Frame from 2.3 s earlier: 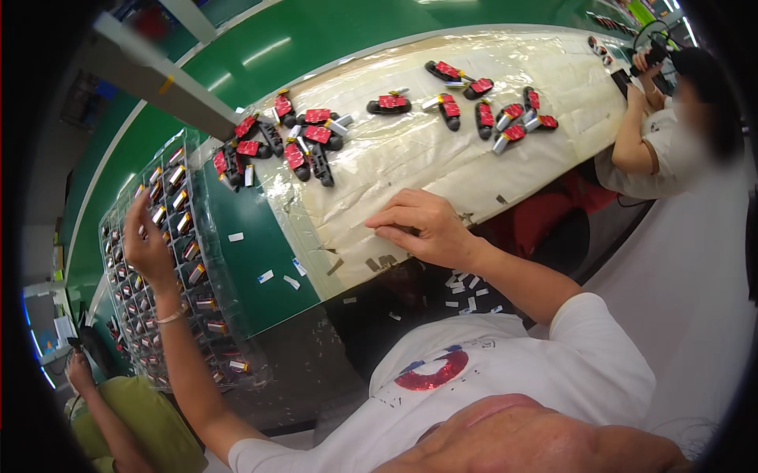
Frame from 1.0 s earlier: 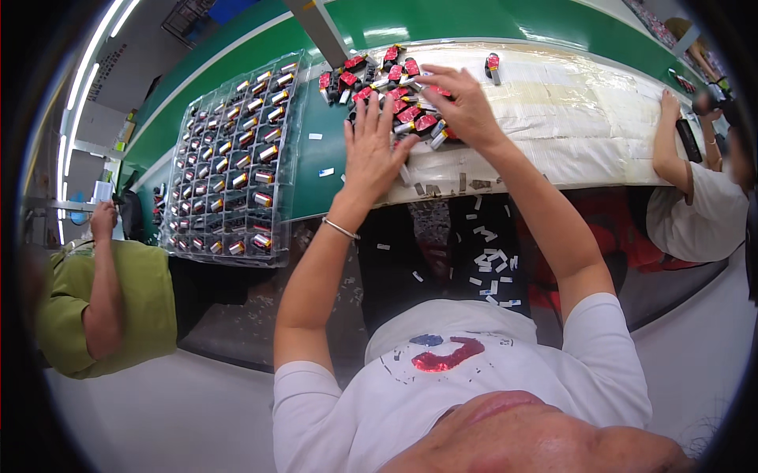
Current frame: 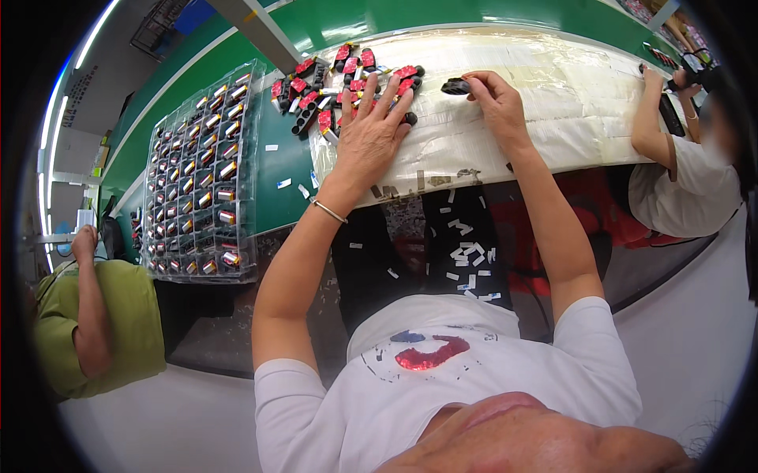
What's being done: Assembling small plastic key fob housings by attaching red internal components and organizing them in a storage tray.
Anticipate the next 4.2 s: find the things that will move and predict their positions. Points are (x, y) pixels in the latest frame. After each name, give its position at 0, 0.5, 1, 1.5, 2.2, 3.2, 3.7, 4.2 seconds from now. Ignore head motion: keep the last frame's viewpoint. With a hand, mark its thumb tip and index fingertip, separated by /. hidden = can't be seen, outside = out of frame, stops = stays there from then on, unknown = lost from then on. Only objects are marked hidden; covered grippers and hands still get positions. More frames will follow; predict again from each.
black and red key fob housing: (457, 86) (401, 203) (391, 230) (387, 224) (402, 216) (404, 224) (372, 225) (359, 228)
left hand: (413, 128)/(411, 96) (399, 176)/(416, 168) (392, 208)/(399, 202) (384, 204)/(390, 203) (383, 213)/(390, 216) (399, 227)/(393, 200) (389, 229)/(379, 198) (382, 230)/(373, 203)
right hand: (467, 85)/(462, 82) (413, 185)/(398, 168) (408, 194)/(389, 191) (413, 202)/(388, 192) (404, 202)/(403, 199) (408, 209)/(401, 194) (406, 216)/(397, 197) (397, 225)/(379, 207)

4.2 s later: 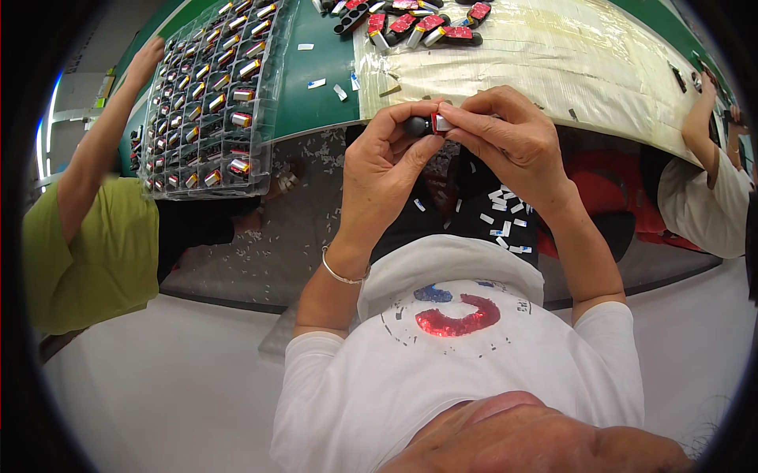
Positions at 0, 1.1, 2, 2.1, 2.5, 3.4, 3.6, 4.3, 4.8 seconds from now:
black and red key fob housing: (428, 124) (447, 137) (189, 58) (188, 41) (211, 22) hidden hidden hidden hidden
black and red key fob housing: (459, 35) (459, 35) (465, 43) (469, 42) (474, 47) (478, 32) (480, 23) (461, 36) (461, 36)
left hand: (440, 140)/(434, 109) (456, 157)/(450, 124) (189, 64)/(184, 61) (187, 47)/(184, 41) (204, 27)/(205, 17) (210, 48)/(201, 31) (280, 44)/(269, 17) (399, 77)/(337, 51) (435, 157)/(415, 94)
right hand: (458, 138)/(445, 112) (464, 142)/(454, 111) (469, 52)/(465, 33) (473, 53)/(468, 33) (478, 59)/(468, 36) (473, 44)/(472, 24) (471, 29)/(475, 10) (442, 39)/outside (444, 129)/(458, 66)

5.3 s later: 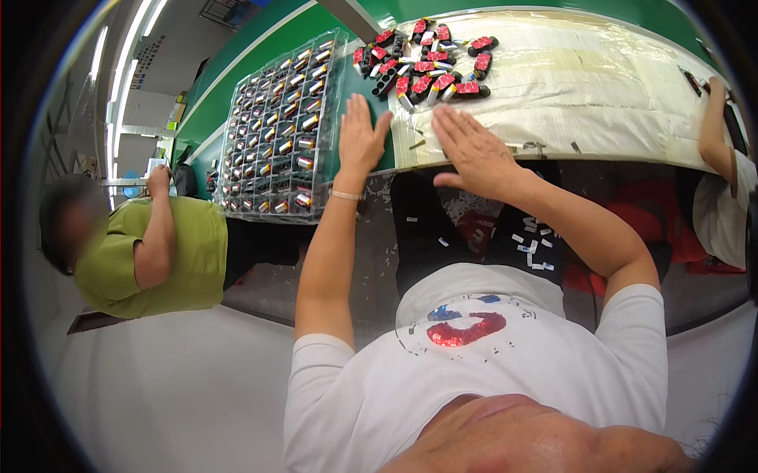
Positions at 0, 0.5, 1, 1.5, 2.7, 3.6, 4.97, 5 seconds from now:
stack of clear plastic trays: hidden hidden hidden hidden hidden (245, 334) (351, 353) (352, 354)
left hand: (393, 119)/(361, 95) (424, 214)/(404, 164) (421, 214)/(437, 183) (444, 198)/(477, 170) (446, 182)/(474, 168) (460, 170)/(473, 134) (367, 369)/(365, 386) (368, 369)/(369, 386)
right hand: (439, 178)/(442, 116) (423, 211)/(453, 207) outside/(441, 105) outside (383, 1)/(406, 72) (613, 86)/(551, 147) (404, 138)/(403, 139) (403, 137)/(403, 138)

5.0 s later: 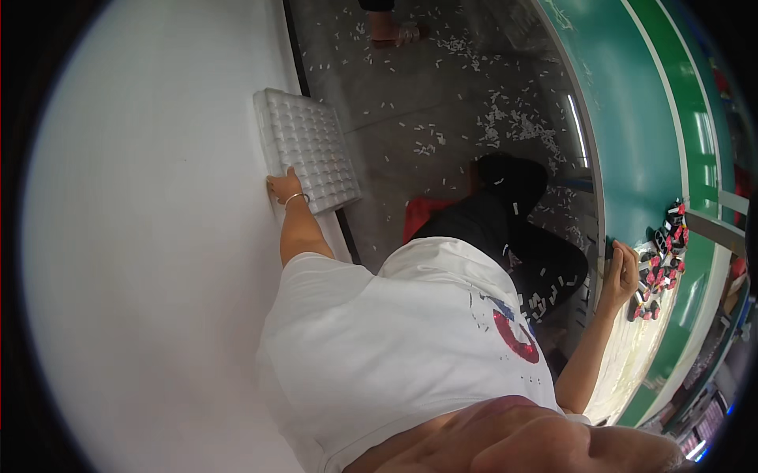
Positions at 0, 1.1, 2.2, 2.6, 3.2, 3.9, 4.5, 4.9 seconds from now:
stack of clear plastic trays: (308, 150) (409, 97) (406, 108) (409, 101) (399, 108) (364, 133) (316, 148) (312, 160)
clear plastic tray: hidden hidden hidden hidden (440, 111) (468, 122) (480, 120) (663, 144)
left hand: (290, 167)/(269, 177) (404, 107)/(406, 120) (410, 119)/(420, 133) (427, 128)/(429, 142) (416, 137)/(417, 152) (308, 152)/(317, 161) (287, 164)/(288, 169) (301, 183)/(282, 185)
right hand: (618, 249)/(616, 243) (440, 159)/(446, 143) (459, 142)/(452, 140) (446, 139)/(450, 136) (470, 119)/(466, 125) (517, 134)/(508, 141) (520, 135)/(509, 141) (459, 69)/(438, 62)

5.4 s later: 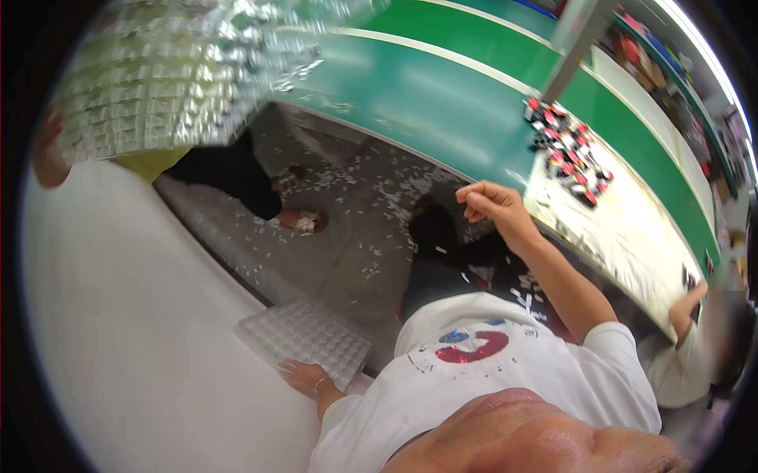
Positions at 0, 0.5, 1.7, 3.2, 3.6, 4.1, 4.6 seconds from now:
black and red key fob housing: (585, 196) (586, 197) (560, 213) (562, 227) stops
left hand: (303, 369)/(285, 359) (314, 280)/(301, 268) (575, 202)/(575, 209) (573, 214)/(572, 216) (572, 209)/(570, 214) unknown
right hand: (470, 195)/(459, 198) (589, 205)/(594, 195) (581, 225)/(581, 208) (584, 215)/(578, 209) (588, 224)/(580, 210) stops

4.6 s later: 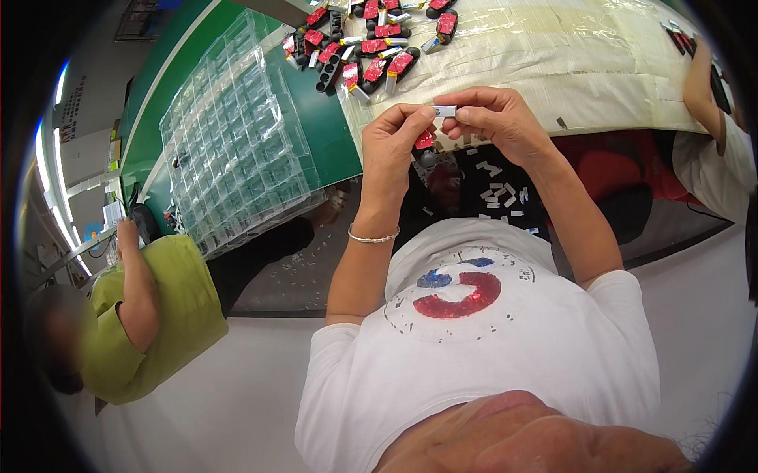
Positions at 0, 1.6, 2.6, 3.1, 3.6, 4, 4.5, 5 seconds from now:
black and red key fob housing: (424, 141) (425, 124) (417, 135) (417, 142) (423, 148) (416, 142) (286, 114) (275, 165)
left hand: (426, 110)/(432, 113) (429, 130)/(424, 107) (426, 150)/(414, 117) (412, 156)/(402, 131) (428, 164)/(417, 140) (425, 156)/(416, 137) (297, 116)/(285, 102) (276, 174)/(271, 163)
right hand: (460, 113)/(439, 101) (458, 119)/(452, 99) (446, 144)/(429, 120) (447, 159)/(436, 122) (446, 164)/(440, 140) (437, 153)/(428, 132) (432, 90)/(423, 63) (437, 85)/(430, 73)

